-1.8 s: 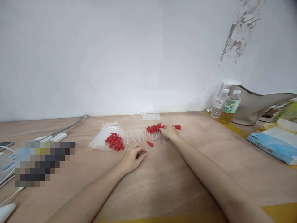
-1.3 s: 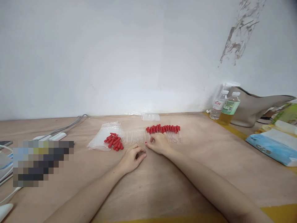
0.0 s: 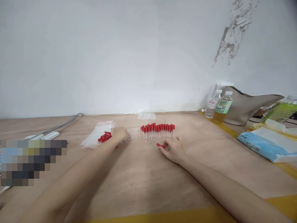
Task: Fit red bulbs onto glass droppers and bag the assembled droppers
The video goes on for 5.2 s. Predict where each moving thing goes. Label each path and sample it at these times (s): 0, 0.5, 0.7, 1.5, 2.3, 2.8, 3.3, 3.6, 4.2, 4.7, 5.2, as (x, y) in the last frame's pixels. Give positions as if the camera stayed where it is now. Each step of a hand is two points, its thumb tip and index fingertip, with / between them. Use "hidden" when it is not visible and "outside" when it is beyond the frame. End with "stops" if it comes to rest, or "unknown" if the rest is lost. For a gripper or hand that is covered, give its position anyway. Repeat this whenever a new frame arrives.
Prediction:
red rubber bulb: (161, 146) (161, 144) (160, 143) (155, 149) (156, 154) (155, 156) (160, 144) (170, 121) (157, 120) hidden hidden
clear glass dropper tube: hidden hidden (137, 137) (146, 150) (148, 154) (148, 156) (151, 147) (164, 133) hidden hidden hidden
right hand: (161, 147)/(165, 147) (162, 145)/(165, 147) (161, 145)/(159, 143) (155, 151)/(152, 150) (155, 156)/(152, 156) (153, 158)/(151, 158) (155, 145)/(156, 141) (167, 121)/(166, 119) (153, 123)/(155, 121) (139, 134)/(141, 133) (141, 135)/(142, 135)

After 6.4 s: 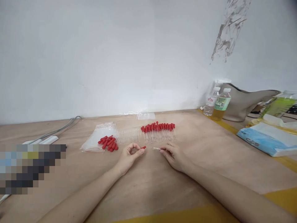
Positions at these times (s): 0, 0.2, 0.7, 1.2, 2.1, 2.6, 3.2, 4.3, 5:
red rubber bulb: (143, 148) (145, 150) (144, 154) (145, 157) (144, 158) (171, 127) hidden hidden hidden
clear glass dropper tube: (159, 149) (156, 149) (153, 154) (153, 156) (152, 158) (173, 135) hidden hidden hidden
left hand: (145, 151)/(141, 151) (146, 153)/(143, 149) (147, 155)/(150, 156) (148, 158)/(150, 159) (149, 159)/(150, 159) (144, 158)/(146, 155) (144, 158)/(146, 155) (109, 131)/(109, 131) (122, 132)/(122, 137)
right hand: (163, 150)/(159, 151) (160, 152)/(156, 150) (158, 157)/(154, 155) (158, 156)/(153, 156) (156, 157)/(155, 160) (171, 131)/(171, 137) (165, 128)/(167, 131) unknown

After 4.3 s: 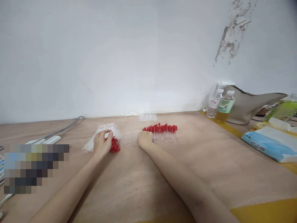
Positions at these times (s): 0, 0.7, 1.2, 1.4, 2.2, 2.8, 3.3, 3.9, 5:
red rubber bulb: hidden hidden hidden hidden (144, 151) (143, 153) (143, 159) (143, 160) hidden
clear glass dropper tube: hidden (167, 145) (168, 142) (171, 141) (153, 148) (151, 153) (152, 157) (151, 158) hidden
left hand: (111, 133)/(111, 133) (123, 134)/(123, 139) unknown

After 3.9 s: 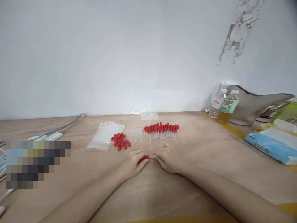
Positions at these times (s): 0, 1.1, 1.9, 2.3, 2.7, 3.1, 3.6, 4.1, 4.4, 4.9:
red rubber bulb: hidden hidden hidden (141, 154) (141, 149) (144, 151) (145, 155) (144, 160) (144, 160) (162, 133)
clear glass dropper tube: hidden hidden hidden (163, 140) (155, 148) (153, 152) (153, 155) (152, 159) (152, 159) (168, 138)
left hand: (149, 159)/(150, 160) (143, 155)/(143, 156) (129, 145)/(131, 140) (142, 155)/(145, 154) (142, 150)/(143, 150) (146, 153)/(146, 152) (147, 156)/(149, 157) (149, 161)/(150, 161) (149, 161)/(150, 161) (144, 156)/(146, 150)
right hand: (155, 157)/(157, 161) (152, 131)/(153, 132) (143, 132)/(144, 133) (162, 141)/(160, 138) (160, 152)/(157, 152) (158, 155)/(155, 156) (158, 155)/(154, 157) (157, 158)/(156, 161) (156, 158)/(157, 164) (168, 139)/(167, 143)

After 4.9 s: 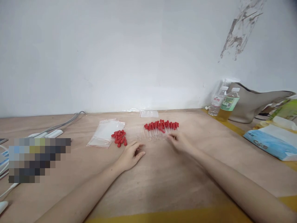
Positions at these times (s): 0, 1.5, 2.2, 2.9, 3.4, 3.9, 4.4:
clear glass dropper tube: hidden hidden (157, 142) (152, 146) (153, 151) (153, 152) (151, 154)
left hand: (144, 152)/(146, 147) (135, 145)/(136, 147) (139, 150)/(144, 147) (145, 149)/(146, 148) (147, 153)/(150, 154) (148, 156)/(149, 156) (149, 156)/(150, 155)
right hand: (168, 136)/(167, 139) (143, 131)/(144, 130) (165, 143)/(160, 142) (159, 147)/(154, 146) (158, 151)/(153, 150) (159, 152)/(156, 153) (155, 153)/(156, 155)

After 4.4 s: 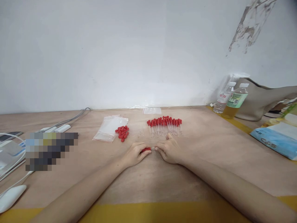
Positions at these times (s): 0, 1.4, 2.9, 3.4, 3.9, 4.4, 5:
red rubber bulb: hidden hidden (122, 127) (140, 136) (146, 143) (145, 143) (147, 151)
clear glass dropper tube: hidden hidden (169, 132) (163, 134) (155, 142) (153, 143) (155, 149)
left hand: (151, 151)/(152, 150) (124, 129)/(123, 126) (126, 123)/(126, 122) (139, 137)/(140, 133) (146, 145)/(149, 142) (149, 145)/(149, 145) (150, 152)/(153, 154)
right hand: (157, 148)/(158, 150) (150, 129)/(151, 130) (168, 135)/(170, 140) (168, 139)/(164, 135) (161, 143)/(158, 143) (159, 147)/(157, 148) (160, 148)/(158, 150)

